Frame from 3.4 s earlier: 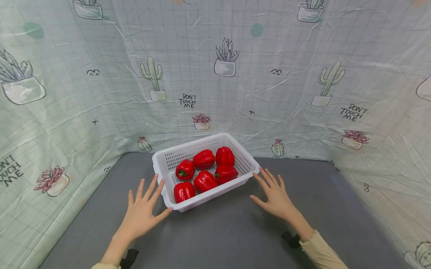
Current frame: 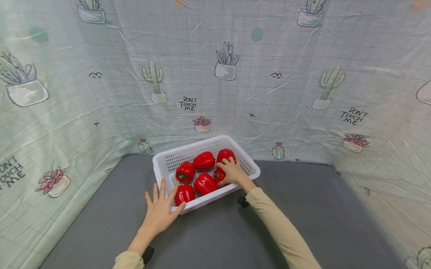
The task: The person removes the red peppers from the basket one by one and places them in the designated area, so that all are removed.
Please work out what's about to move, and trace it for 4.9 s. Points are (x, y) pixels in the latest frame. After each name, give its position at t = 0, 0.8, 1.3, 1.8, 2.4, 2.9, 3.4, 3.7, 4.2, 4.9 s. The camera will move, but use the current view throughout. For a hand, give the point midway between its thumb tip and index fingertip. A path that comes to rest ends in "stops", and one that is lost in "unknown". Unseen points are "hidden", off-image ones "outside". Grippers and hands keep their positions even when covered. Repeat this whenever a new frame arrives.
red bell pepper: (221, 175) (219, 169) (223, 167) (227, 164) (238, 162) (250, 163) (267, 166) (273, 169) (277, 173) (279, 176)
right hand: (215, 177) (215, 171) (219, 168) (221, 166) (230, 165) (242, 169) (260, 170) (267, 172) (275, 174) (277, 176)

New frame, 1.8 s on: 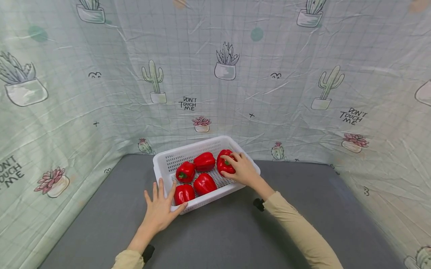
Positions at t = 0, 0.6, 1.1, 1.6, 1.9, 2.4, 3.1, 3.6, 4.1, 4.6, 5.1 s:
red bell pepper: (228, 165) (239, 163) (251, 164) (267, 167) (273, 170) (278, 174) (279, 176) (276, 175) stops
right hand: (220, 166) (230, 166) (242, 169) (260, 171) (267, 172) (275, 174) (276, 176) (273, 173) (270, 173) unknown

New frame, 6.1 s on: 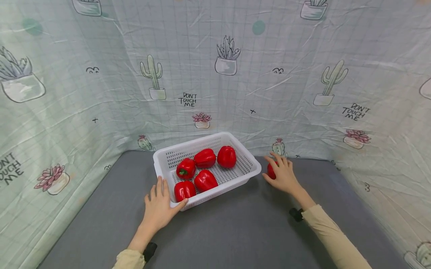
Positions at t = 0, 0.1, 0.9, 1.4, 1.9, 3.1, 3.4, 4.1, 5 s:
red bell pepper: (205, 181) (205, 181) (205, 181) (205, 181) (205, 181) (205, 181) (203, 180) (204, 181) (205, 172)
right hand: (263, 166) (262, 166) (239, 171) (224, 174) (214, 174) (200, 170) (199, 176) (199, 180) (200, 175)

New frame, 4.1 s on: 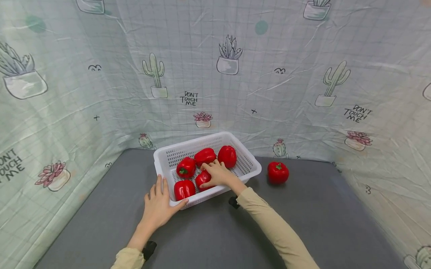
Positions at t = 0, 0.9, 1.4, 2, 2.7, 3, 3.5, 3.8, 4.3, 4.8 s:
red bell pepper: (204, 180) (205, 171) (206, 169) (208, 166) (213, 166) (217, 166) (229, 166) (239, 168) (260, 174) (284, 177)
right hand: (199, 179) (200, 174) (200, 171) (201, 166) (206, 169) (212, 168) (222, 169) (232, 171) (254, 176) (276, 178)

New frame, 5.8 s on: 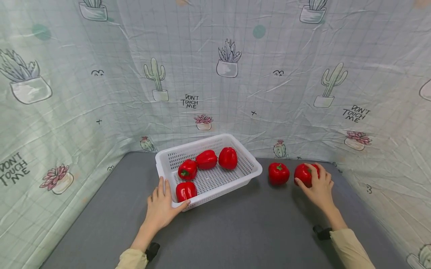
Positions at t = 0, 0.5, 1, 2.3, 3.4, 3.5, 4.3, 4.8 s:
red bell pepper: (306, 176) (306, 173) (301, 171) stops
right hand: (301, 173) (301, 171) (296, 169) (294, 176) (292, 176) (292, 175) (276, 172) (259, 169)

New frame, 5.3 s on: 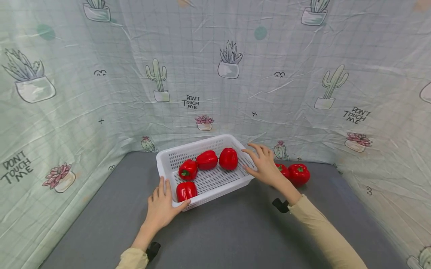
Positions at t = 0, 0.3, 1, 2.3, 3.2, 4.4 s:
right hand: (242, 159) (233, 149) (210, 134) (202, 161) (205, 165) (208, 157)

